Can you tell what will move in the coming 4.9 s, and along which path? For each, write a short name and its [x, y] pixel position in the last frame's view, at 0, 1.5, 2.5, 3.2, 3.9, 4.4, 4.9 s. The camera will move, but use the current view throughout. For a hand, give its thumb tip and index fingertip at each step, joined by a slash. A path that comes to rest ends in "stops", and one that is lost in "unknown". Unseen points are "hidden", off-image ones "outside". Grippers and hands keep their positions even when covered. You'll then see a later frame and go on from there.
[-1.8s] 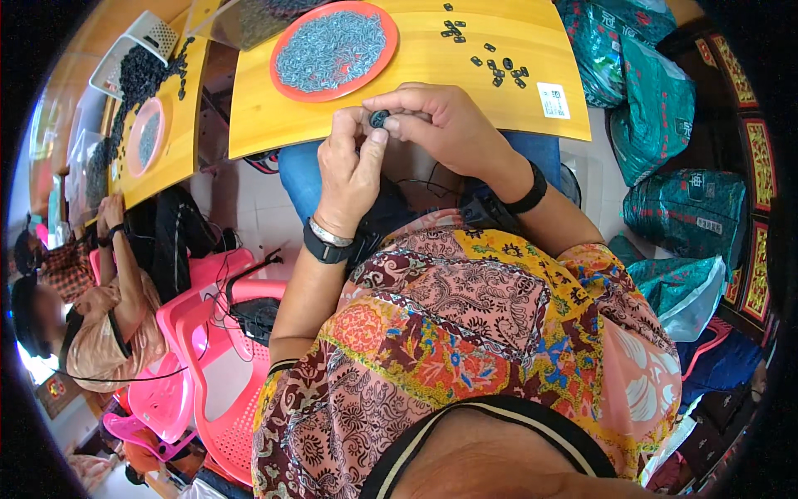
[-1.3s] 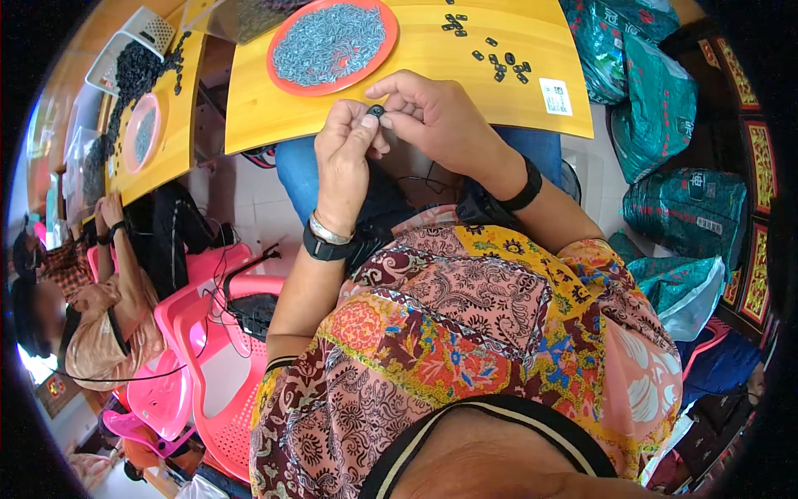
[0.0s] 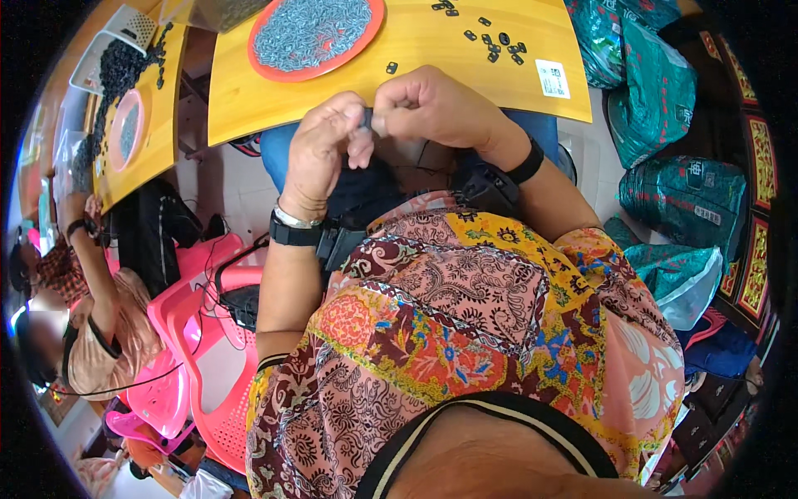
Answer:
small black plastic buckle: [368, 119] [371, 109] [362, 100] [356, 106] [361, 102] [368, 107] [368, 106]
left hand: [355, 105]/[364, 129] [356, 107]/[373, 122] [348, 102]/[360, 115] [341, 100]/[356, 107] [345, 106]/[357, 109] [355, 107]/[365, 120] [354, 106]/[366, 116]
right hand: [379, 130]/[386, 132] [376, 120]/[372, 101] [378, 107]/[376, 102] [383, 111]/[370, 98] [374, 116]/[361, 93] [373, 120]/[364, 98] [371, 114]/[364, 97]

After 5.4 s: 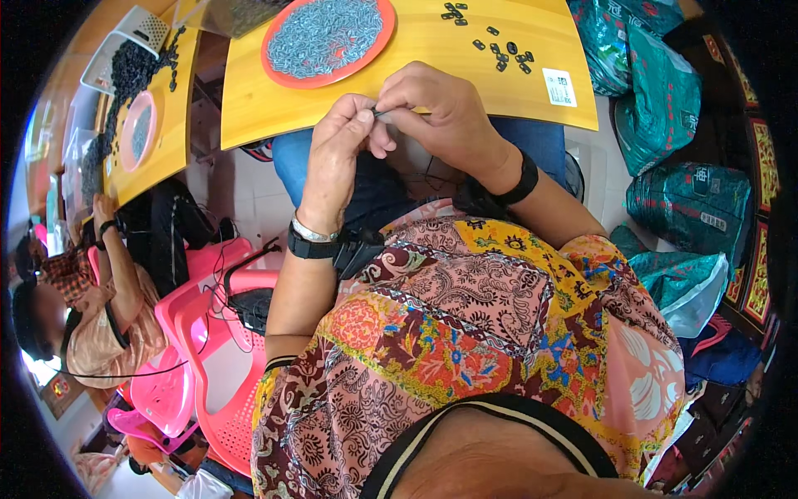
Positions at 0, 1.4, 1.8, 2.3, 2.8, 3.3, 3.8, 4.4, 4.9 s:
small black plastic buckle: [375, 112] [377, 112] [378, 110] [327, 40] hidden hidden hidden hidden hidden
small black plastic buckle: hidden hidden hidden hidden hidden hidden hidden [380, 118] [360, 123]
left hand: [367, 112]/[380, 112] [364, 114]/[375, 123] [361, 107]/[373, 117] [339, 108]/[350, 118] [344, 101]/[354, 112] [357, 114]/[367, 124] [364, 121]/[373, 132] [379, 123]/[391, 130] [355, 120]/[366, 134]
right hand: [393, 116]/[386, 103] [388, 124]/[377, 106] [389, 125]/[374, 107] [343, 36]/[330, 24] outside [486, 23]/[483, 14] [472, 24]/[475, 21] [388, 119]/[392, 113] [476, 57]/[474, 51]

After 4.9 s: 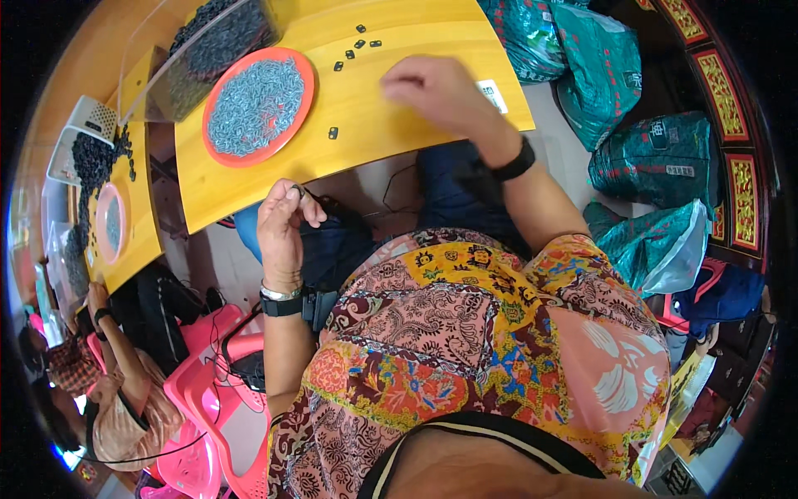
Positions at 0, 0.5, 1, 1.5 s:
small black plastic buckle: [298, 190] [288, 185] [261, 198] [259, 193]
left hand: [292, 188]/[306, 198] [286, 187]/[296, 195] [255, 199]/[270, 198] [251, 196]/[266, 196]
right hand: [390, 95]/[388, 88] [373, 97]/[373, 86] [273, 103]/[273, 101] [266, 98]/[272, 93]

